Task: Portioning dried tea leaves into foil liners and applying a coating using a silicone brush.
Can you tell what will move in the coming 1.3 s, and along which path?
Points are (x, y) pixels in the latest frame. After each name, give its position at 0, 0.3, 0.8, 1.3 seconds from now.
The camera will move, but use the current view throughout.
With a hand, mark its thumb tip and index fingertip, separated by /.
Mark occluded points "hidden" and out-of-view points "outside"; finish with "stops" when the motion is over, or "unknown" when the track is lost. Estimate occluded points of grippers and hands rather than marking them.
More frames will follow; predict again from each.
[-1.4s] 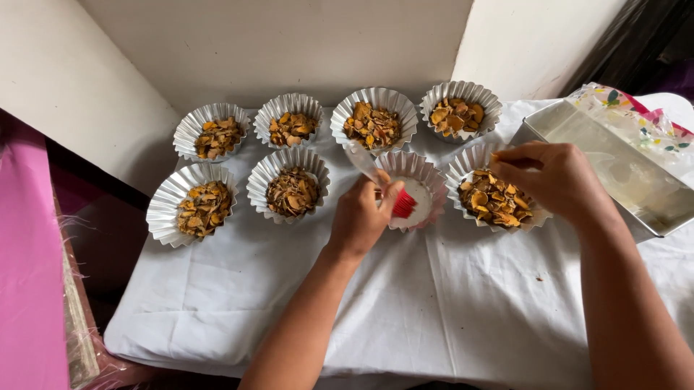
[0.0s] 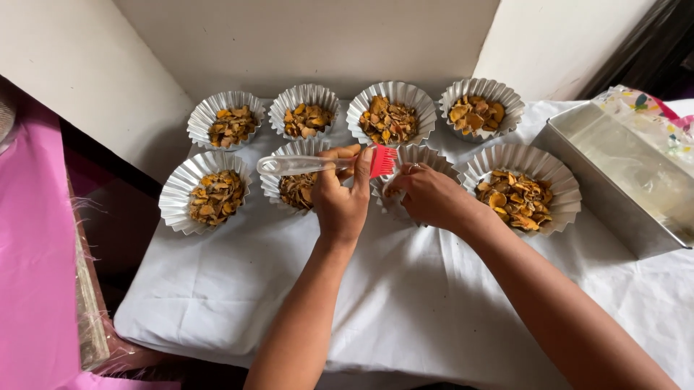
small dried orange-brown leaf piece: hidden (395, 191) (408, 189) (402, 204)
right hand: (403, 197)/(393, 193) (388, 196)/(386, 187) (407, 206)/(406, 189) (410, 204)/(413, 206)

